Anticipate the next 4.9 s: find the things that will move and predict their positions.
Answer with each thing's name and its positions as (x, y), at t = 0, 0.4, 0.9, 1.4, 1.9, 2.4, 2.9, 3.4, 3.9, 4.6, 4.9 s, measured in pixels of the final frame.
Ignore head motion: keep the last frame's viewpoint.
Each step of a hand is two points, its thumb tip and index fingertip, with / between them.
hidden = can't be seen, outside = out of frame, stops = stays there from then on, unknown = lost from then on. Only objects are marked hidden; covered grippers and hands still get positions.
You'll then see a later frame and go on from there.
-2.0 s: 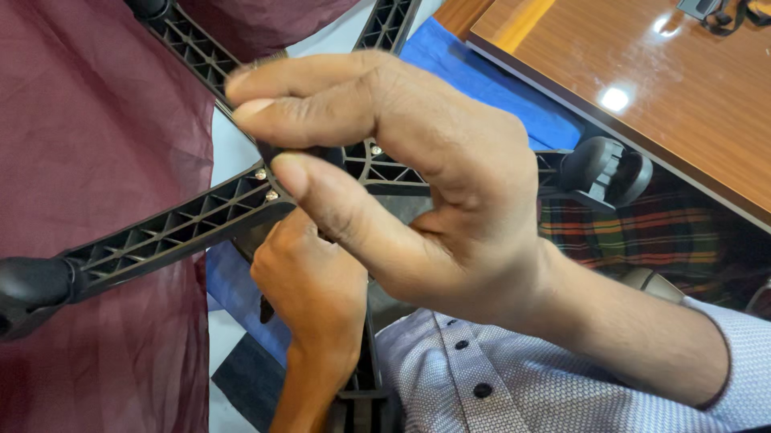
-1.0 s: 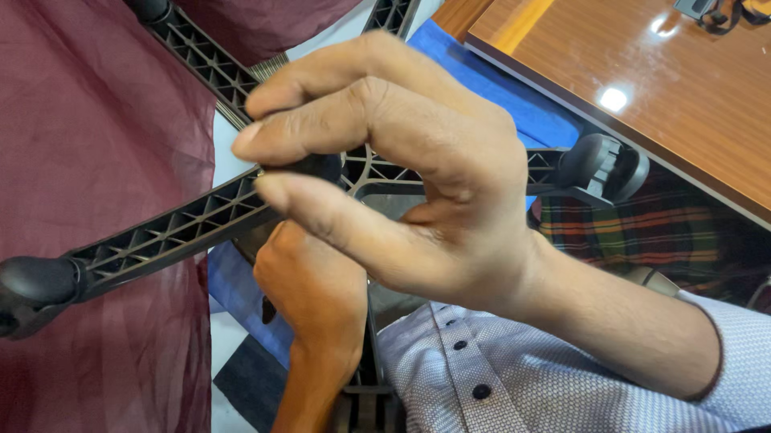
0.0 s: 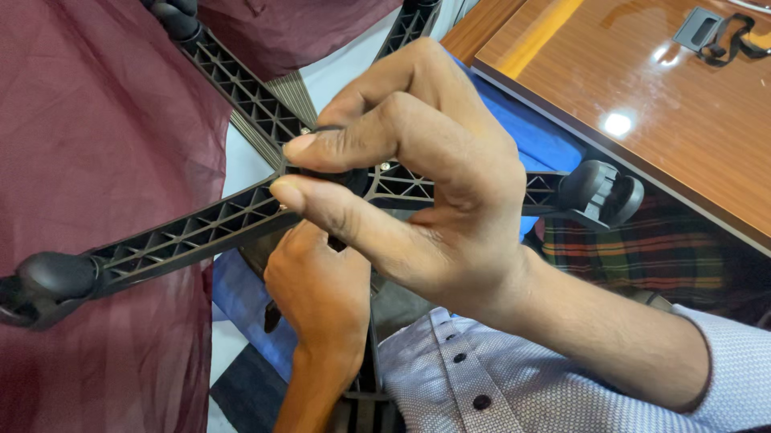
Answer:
black-handled screwdriver: (340, 178) (326, 197) (350, 175) (346, 159) (334, 167) (341, 147) (345, 159) (345, 160) (342, 170) (341, 159) (352, 167)
left hand: (356, 221)/(343, 224) (361, 221)/(345, 244) (364, 216)/(350, 222) (360, 218)/(342, 226) (362, 221)/(348, 228) (364, 216)/(347, 222) (364, 220)/(348, 221) (360, 217)/(346, 214) (363, 219)/(349, 230) (363, 219)/(349, 219) (362, 220)/(344, 230)
right hand: (297, 192)/(312, 150) (286, 215)/(303, 173) (287, 187)/(322, 142) (310, 182)/(325, 139) (284, 190)/(311, 149) (320, 168)/(322, 136) (299, 192)/(318, 146) (317, 180)/(327, 143) (295, 181)/(317, 147) (308, 181)/(325, 142) (300, 184)/(311, 154)

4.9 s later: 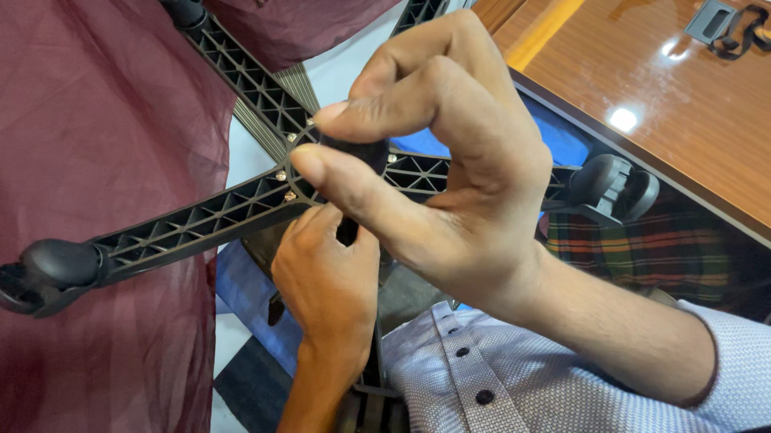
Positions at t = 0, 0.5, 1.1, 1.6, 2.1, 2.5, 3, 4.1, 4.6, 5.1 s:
black-handled screwdriver: (360, 156) (346, 176) (354, 154) (368, 123) (361, 149) (333, 163) (355, 146) (372, 169) (364, 178) (368, 162)
left hand: (369, 212)/(351, 222) (362, 214)/(348, 222) (369, 211)/(354, 215) (371, 198)/(357, 191) (370, 201)/(354, 204) (360, 202)/(350, 218) (366, 203)/(351, 208) stops
right hand: (311, 169)/(323, 138) (298, 192)/(323, 143) (341, 162)/(330, 125) (323, 165)/(350, 126) (346, 158)/(348, 126) (309, 176)/(335, 130) (326, 164)/(349, 132) (326, 175)/(351, 142) (309, 177)/(336, 143) (319, 167)/(345, 130)

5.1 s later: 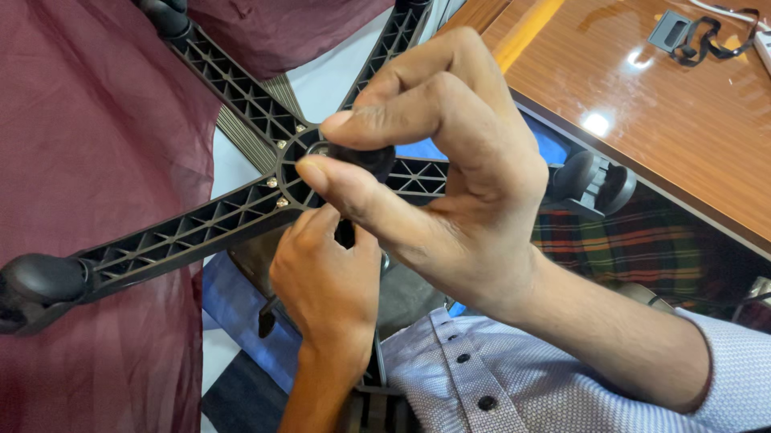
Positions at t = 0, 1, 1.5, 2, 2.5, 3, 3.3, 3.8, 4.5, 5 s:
black-handled screwdriver: (366, 162) (366, 150) (369, 149) (337, 167) (349, 155) (350, 174) (350, 162) (363, 159) (323, 165) (362, 148)
right hand: (323, 166)/(349, 127) (322, 162)/(353, 123) (335, 162)/(350, 122) (321, 174)/(340, 133) (310, 176)/(345, 139) (312, 174)/(329, 134) (321, 164)/(340, 133) (317, 157)/(348, 130) (312, 166)/(326, 130) (319, 140)/(340, 114)

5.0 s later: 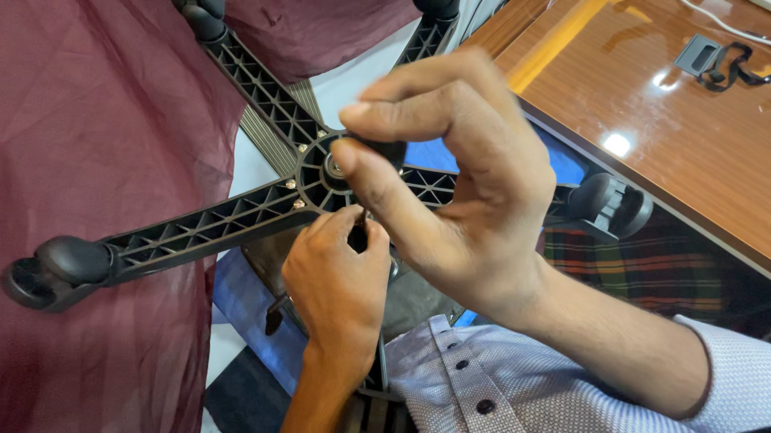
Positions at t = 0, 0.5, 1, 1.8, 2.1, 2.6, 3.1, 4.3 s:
black-handled screwdriver: (381, 154) (371, 166) (364, 171) (375, 170) (375, 169) (384, 171) (372, 179) (393, 167)
left hand: (373, 218)/(361, 209) (373, 218)/(360, 229) (381, 225)/(364, 225) (377, 218)/(364, 230) (378, 221)/(362, 237) (378, 216)/(369, 218) stops
right hand: (343, 145)/(365, 121) (322, 169)/(367, 135) (319, 171)/(368, 144) (327, 170)/(362, 136) (330, 164)/(358, 130) (342, 163)/(368, 139) (319, 183)/(358, 148) (347, 168)/(390, 133)

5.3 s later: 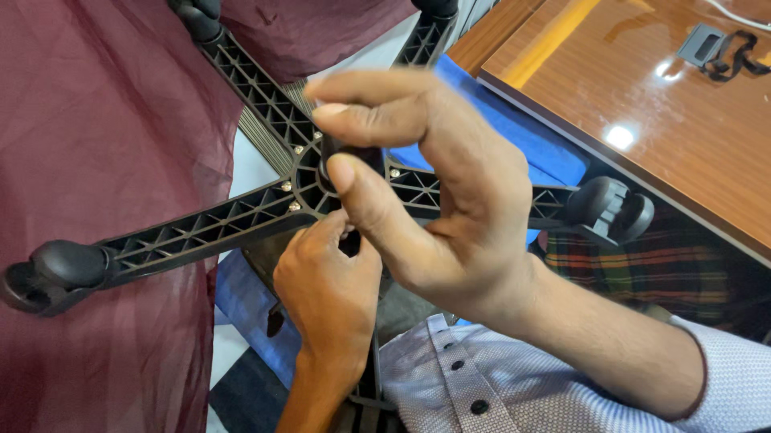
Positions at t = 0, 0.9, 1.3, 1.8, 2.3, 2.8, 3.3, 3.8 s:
black-handled screwdriver: (364, 158) (348, 179) (349, 174) (368, 176) (380, 179) (358, 192) (355, 185) (359, 164)
left hand: (372, 220)/(358, 218) (368, 229)/(355, 227) (370, 228)/(359, 229) (369, 228)/(359, 225) (369, 230)/(359, 226) (372, 232)/(359, 235) (374, 235)/(360, 234) (367, 230)/(357, 224)
right hand: (318, 167)/(346, 132) (308, 187)/(318, 148) (298, 182)/(321, 150) (322, 178)/(358, 150) (303, 175)/(354, 152) (282, 199)/(333, 171) (304, 202)/(324, 175) (305, 191)/(324, 154)

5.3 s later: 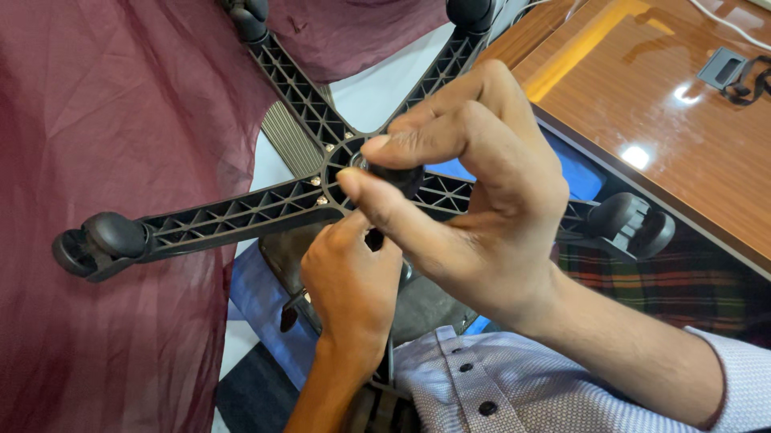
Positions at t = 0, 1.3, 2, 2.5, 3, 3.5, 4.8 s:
black-handled screwdriver: (396, 179) (379, 179) (405, 163) (381, 149) (378, 150) (373, 160) (382, 154)
right hand: (354, 174)/(388, 148) (382, 176)/(385, 140) (372, 168)/(395, 136) (379, 167)/(385, 125) (385, 167)/(385, 124) (378, 169)/(392, 133) (379, 174)/(384, 128)

